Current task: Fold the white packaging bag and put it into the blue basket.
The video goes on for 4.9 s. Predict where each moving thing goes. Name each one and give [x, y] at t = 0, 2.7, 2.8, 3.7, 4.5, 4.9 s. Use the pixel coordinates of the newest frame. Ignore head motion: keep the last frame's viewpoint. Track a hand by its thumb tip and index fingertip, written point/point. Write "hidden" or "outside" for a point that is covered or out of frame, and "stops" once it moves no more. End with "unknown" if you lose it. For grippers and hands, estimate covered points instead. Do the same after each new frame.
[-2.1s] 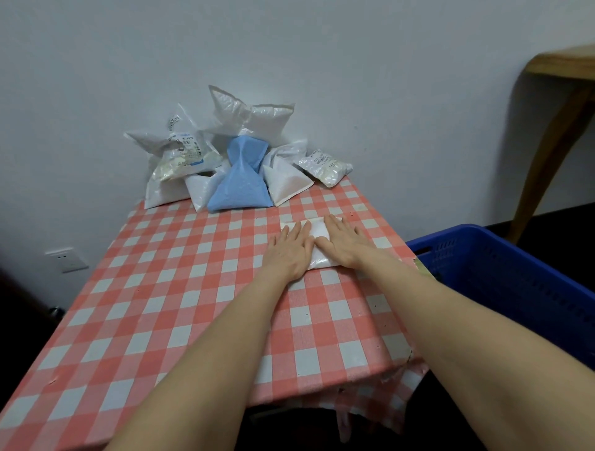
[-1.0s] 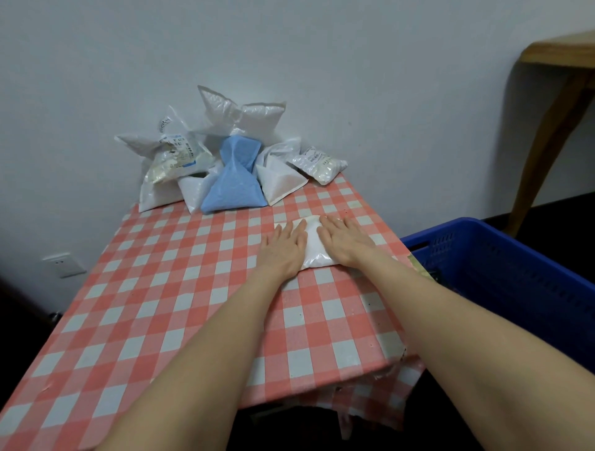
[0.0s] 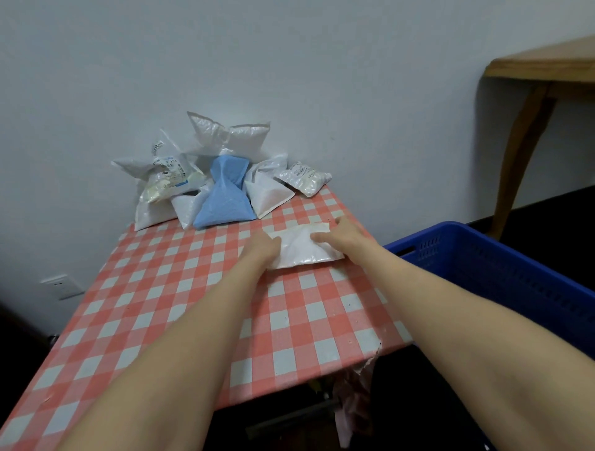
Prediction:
small glossy white packaging bag: [301, 245] [496, 408] [496, 408] hidden hidden hidden
white packaging bag with black-printed label: [268, 193] [268, 193] [268, 193] [268, 193] [268, 197] [282, 202]
left hand: [277, 237]/[261, 234] [461, 272]/[466, 276] [458, 262]/[458, 267] [267, 208]/[263, 197] [260, 180]/[249, 181] [276, 182]/[276, 180]
right hand: [315, 232]/[339, 221] [512, 347]/[529, 361] [507, 320]/[532, 333] [311, 192]/[323, 188] [270, 195]/[278, 189] [293, 206]/[294, 205]

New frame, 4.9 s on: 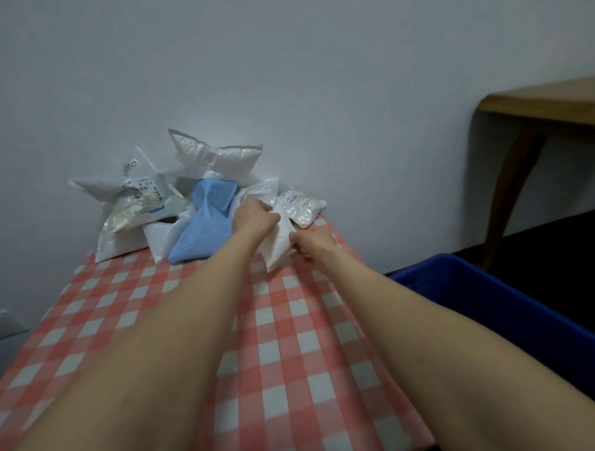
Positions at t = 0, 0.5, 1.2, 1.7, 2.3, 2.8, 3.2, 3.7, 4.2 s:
white packaging bag with black-printed label: [278, 237] [356, 249] [352, 259] [342, 267] [336, 255] [343, 239] [345, 260] [340, 261] [334, 291]
left hand: [273, 216]/[273, 214] [355, 230]/[343, 227] [333, 236]/[343, 224] [324, 234]/[328, 235] [297, 227]/[304, 228] [302, 264]/[304, 230] [320, 256]/[287, 236] [298, 278]/[305, 262] [293, 281]/[293, 247]
right hand: [291, 243]/[293, 242] [372, 261]/[372, 264] [372, 229]/[384, 217] [375, 235]/[375, 247] [390, 220]/[379, 234] [369, 255]/[369, 260] [377, 263]/[368, 257] [369, 271]/[372, 267] [370, 277]/[360, 264]

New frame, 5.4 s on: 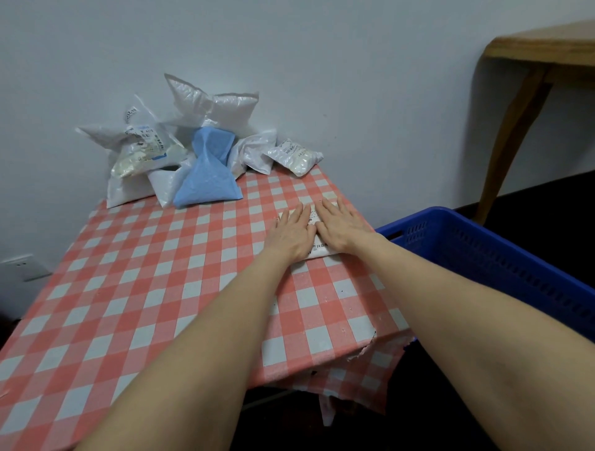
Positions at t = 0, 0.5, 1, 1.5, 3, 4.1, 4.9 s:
white packaging bag with black-printed label: [314, 232] [315, 235] [315, 236] [315, 237] [337, 235] [333, 245] [332, 241]
left hand: [310, 222]/[305, 203] [310, 226]/[305, 208] [311, 226]/[305, 208] [310, 227]/[307, 209] [293, 214]/[284, 206] [327, 231]/[327, 213] [313, 214]/[307, 196]
right hand: [319, 220]/[319, 200] [318, 224]/[318, 205] [319, 224]/[319, 206] [319, 224]/[318, 206] [358, 215]/[371, 198] [339, 231]/[337, 212] [346, 211]/[347, 191]

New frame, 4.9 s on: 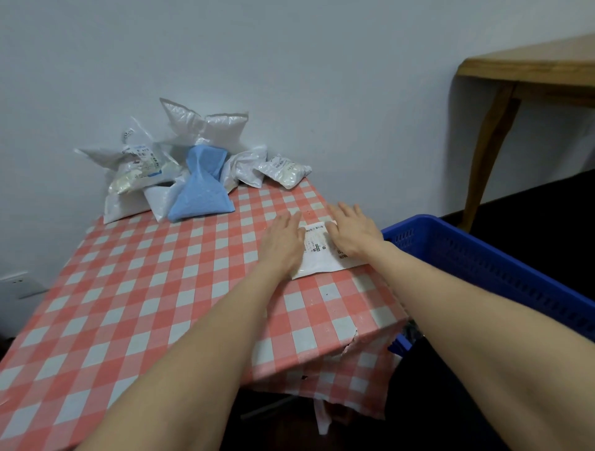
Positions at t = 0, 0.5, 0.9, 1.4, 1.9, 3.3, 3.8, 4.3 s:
white packaging bag with black-printed label: [319, 248] [319, 251] [319, 253] [320, 249] [339, 244] [488, 305] [488, 361] [489, 410]
left hand: [300, 224]/[294, 208] [312, 240]/[311, 224] [312, 241]/[311, 224] [308, 236]/[300, 221] [318, 220]/[301, 207] [447, 283]/[440, 281] unknown
right hand: [330, 220]/[331, 201] [321, 239]/[320, 222] [321, 240]/[320, 222] [327, 230]/[336, 213] [352, 247]/[366, 250] [499, 326]/[503, 324] unknown

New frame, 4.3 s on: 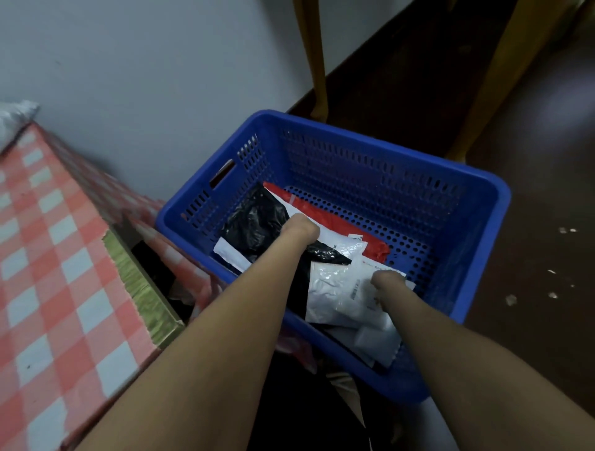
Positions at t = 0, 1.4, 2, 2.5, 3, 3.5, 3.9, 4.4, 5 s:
left hand: [307, 236]/[305, 233] outside outside outside outside outside outside outside outside
right hand: [369, 281]/[377, 284] outside outside outside outside outside outside/[10, 154] outside [5, 176]/outside

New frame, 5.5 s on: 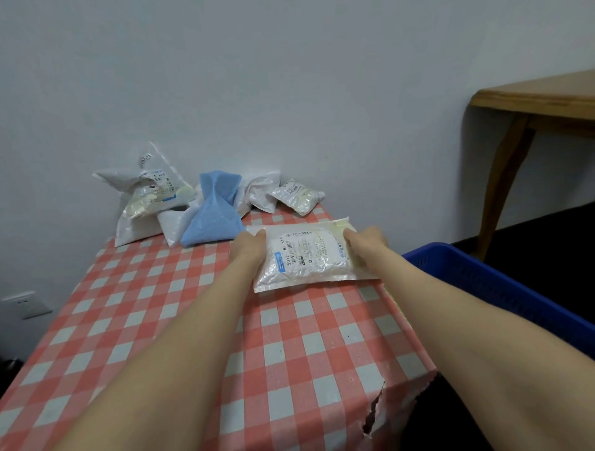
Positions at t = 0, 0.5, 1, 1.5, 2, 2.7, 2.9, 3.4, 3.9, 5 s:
white bubble mailer with blue-marked label: [305, 254] [307, 256] [309, 256] [306, 258] [306, 265] [307, 268] [306, 268] [306, 268] [306, 269] [314, 266]
left hand: [259, 231]/[247, 240] [258, 237]/[251, 231] [273, 218]/[271, 207] [297, 232]/[298, 222] [297, 247]/[295, 234] [298, 252]/[295, 238] [298, 252]/[294, 238] [297, 253]/[294, 238] [298, 253]/[293, 238] [278, 264]/[276, 250]
right hand: [348, 230]/[353, 243] [359, 233]/[363, 246] [335, 211]/[338, 202] [311, 234]/[310, 224] [313, 247]/[315, 236] [312, 251]/[316, 238] [312, 251]/[315, 238] [311, 252]/[315, 238] [311, 253]/[315, 239] [337, 253]/[353, 252]

